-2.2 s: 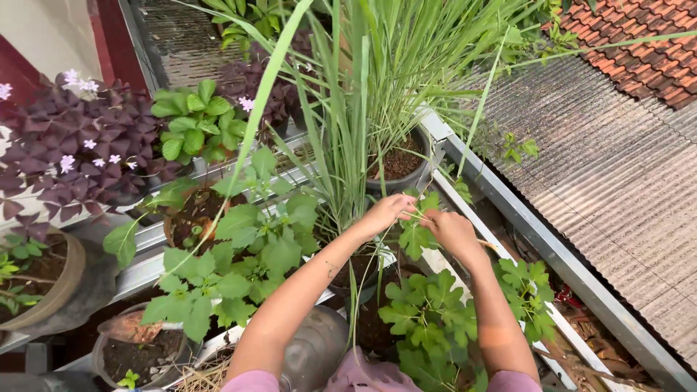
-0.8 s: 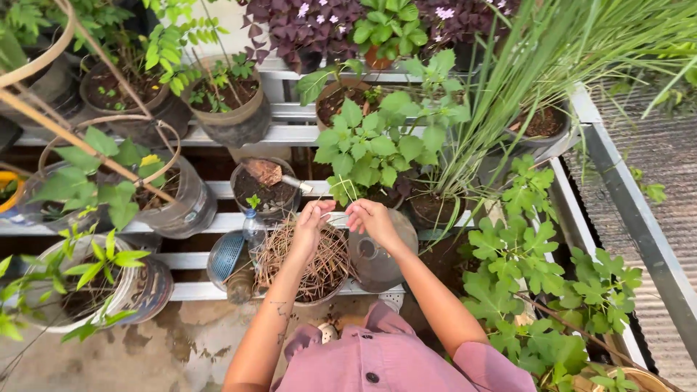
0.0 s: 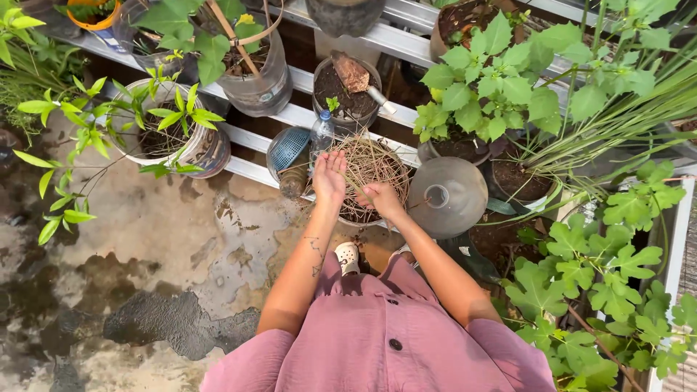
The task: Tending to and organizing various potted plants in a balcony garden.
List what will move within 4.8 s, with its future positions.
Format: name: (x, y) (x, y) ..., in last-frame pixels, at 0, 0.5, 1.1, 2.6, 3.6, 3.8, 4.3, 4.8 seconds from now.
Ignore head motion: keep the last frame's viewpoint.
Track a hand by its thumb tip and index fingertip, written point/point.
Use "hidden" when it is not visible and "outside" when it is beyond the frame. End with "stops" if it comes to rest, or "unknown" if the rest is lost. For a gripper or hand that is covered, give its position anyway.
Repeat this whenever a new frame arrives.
left hand: (322, 155)/(328, 155) (306, 178)/(310, 172) (280, 209)/(285, 203) (327, 175)/(334, 168) (673, 223)/(673, 222) (686, 197)/(691, 190) outside outside
right hand: (364, 187)/(356, 190) (381, 170)/(376, 170) (347, 167)/(352, 144) (409, 176)/(413, 162) outside outside outside outside

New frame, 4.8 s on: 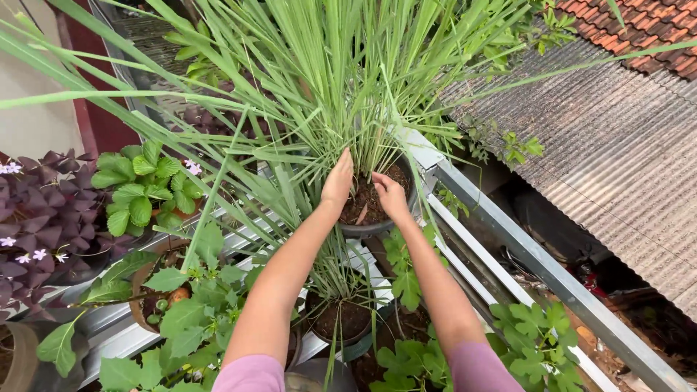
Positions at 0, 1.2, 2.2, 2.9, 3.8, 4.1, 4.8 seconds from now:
small dry lemongrass strand: hidden hidden (399, 172) (415, 215) (360, 290) (308, 340) outside
left hand: (344, 185)/(351, 161) (347, 189)/(356, 164) (346, 190)/(356, 165) (350, 193)/(358, 169) (360, 289)/(361, 280) (302, 338)/(304, 332) outside
right hand: (375, 183)/(373, 171) (367, 158)/(369, 158) (406, 164)/(403, 163) (412, 208)/(409, 208) (364, 291)/(359, 289) (310, 341)/(306, 341) outside

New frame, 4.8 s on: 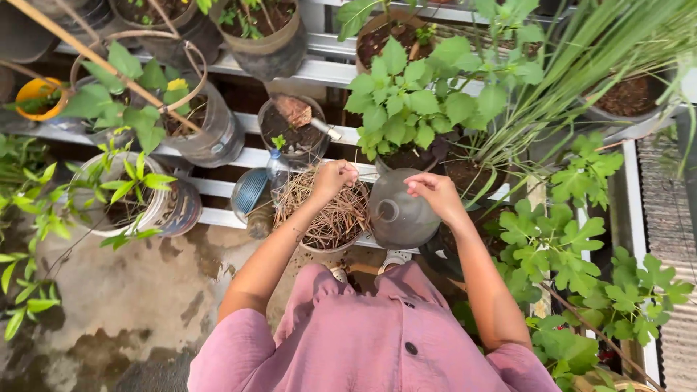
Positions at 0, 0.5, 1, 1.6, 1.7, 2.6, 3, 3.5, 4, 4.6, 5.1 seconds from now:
large lemongrass plant in dark gray pot: (626, 98) (626, 98) (626, 98) (626, 98) (626, 98) (626, 98) (626, 98) (612, 113) (611, 102) (608, 103) (620, 100)
small dry lemongrass strand: (359, 174) (323, 190) (315, 192) hidden hidden hidden hidden hidden hidden hidden hidden
left hand: (356, 172)/(356, 173) (323, 188)/(325, 188) (323, 182)/(311, 179) (377, 179)/(381, 171) (392, 175)/(398, 167) (598, 179)/(612, 164) (599, 141)/(613, 124) (552, 126)/(558, 109) (528, 111)/(546, 92) (540, 114)/(540, 96) (536, 107)/(548, 87)
right hand: (411, 184)/(406, 181) (405, 190)/(399, 188) (412, 189)/(405, 188) (474, 185)/(468, 181) (493, 182)/(486, 178) (605, 158)/(612, 152) (582, 146)/(607, 153) (570, 141)/(614, 161) (592, 150)/(636, 159) (596, 149)/(639, 156) (573, 142)/(613, 163)

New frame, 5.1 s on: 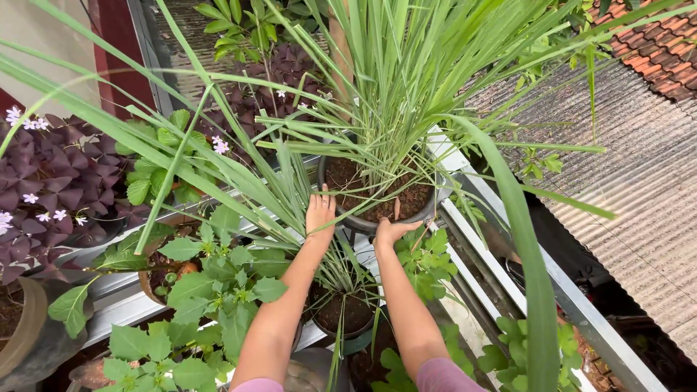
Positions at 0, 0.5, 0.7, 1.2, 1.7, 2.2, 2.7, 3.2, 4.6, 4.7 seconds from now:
large lemongrass plant in dark gray pot: (378, 184) (375, 182) (377, 176) (371, 169) (376, 168) (377, 172) (378, 175) stops
left hand: (332, 211)/(330, 190) (333, 215)/(339, 193) (332, 215)/(339, 191) (330, 221)/(340, 195) (327, 224)/(342, 199) (330, 218)/(340, 194) (330, 217)/(341, 192) (341, 215)/(339, 194) stops
right hand: (385, 217)/(425, 217) (406, 199)/(438, 193) (407, 195)/(435, 184) (394, 200)/(429, 190) (410, 197)/(438, 176) (414, 195)/(441, 186) (411, 203)/(438, 190) (415, 197)/(439, 184) (343, 171)/(371, 143) (341, 171)/(371, 143)

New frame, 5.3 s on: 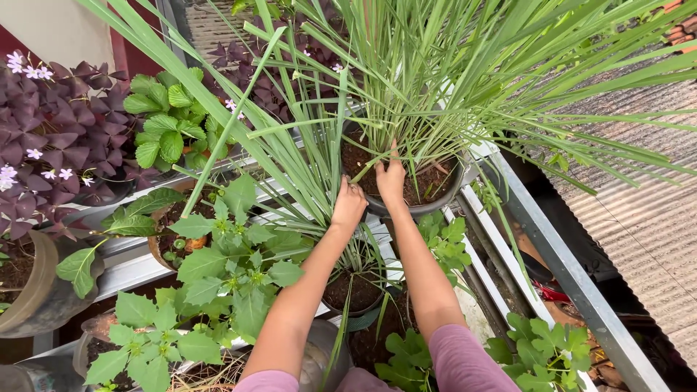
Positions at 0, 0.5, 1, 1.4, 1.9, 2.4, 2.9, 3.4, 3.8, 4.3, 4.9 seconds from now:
left hand: (360, 199)/(354, 182) (356, 205)/(353, 185) (340, 201)/(347, 174) (348, 178)/(355, 146) (361, 305)/(369, 277) (213, 359)/(216, 347) outside outside/(162, 388) outside/(176, 387) outside outside
right hand: (378, 161)/(396, 136) (390, 183)/(388, 169) (396, 198)/(393, 186) (402, 218)/(398, 206) (404, 240)/(400, 230) (376, 260)/(386, 248) (374, 260)/(370, 252) (424, 258)/(414, 235) (448, 305)/(439, 282) (443, 327)/(438, 327) (415, 340)/(411, 340)

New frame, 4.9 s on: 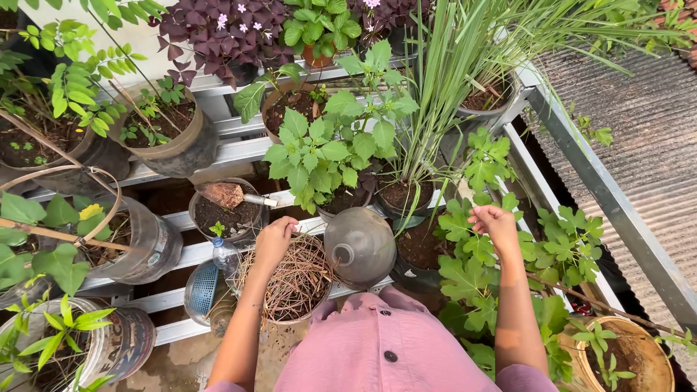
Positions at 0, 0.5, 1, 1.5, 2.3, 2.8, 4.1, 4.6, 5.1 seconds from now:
left hand: (292, 223)/(295, 222) (273, 242)/(277, 239) (274, 244)/(277, 242) (302, 241)/(305, 238) (380, 262)/(383, 261) (466, 317)/(470, 311) (457, 275)/(466, 270) (452, 271)/(462, 267) (449, 274)/(461, 271)
right hand: (476, 207)/(471, 211) (475, 212)/(472, 210) (504, 219)/(498, 217) (549, 253)/(543, 248) (488, 371)/(499, 361) outside/(499, 391) (521, 381)/(522, 377) (521, 353)/(518, 350) (472, 306)/(477, 305)

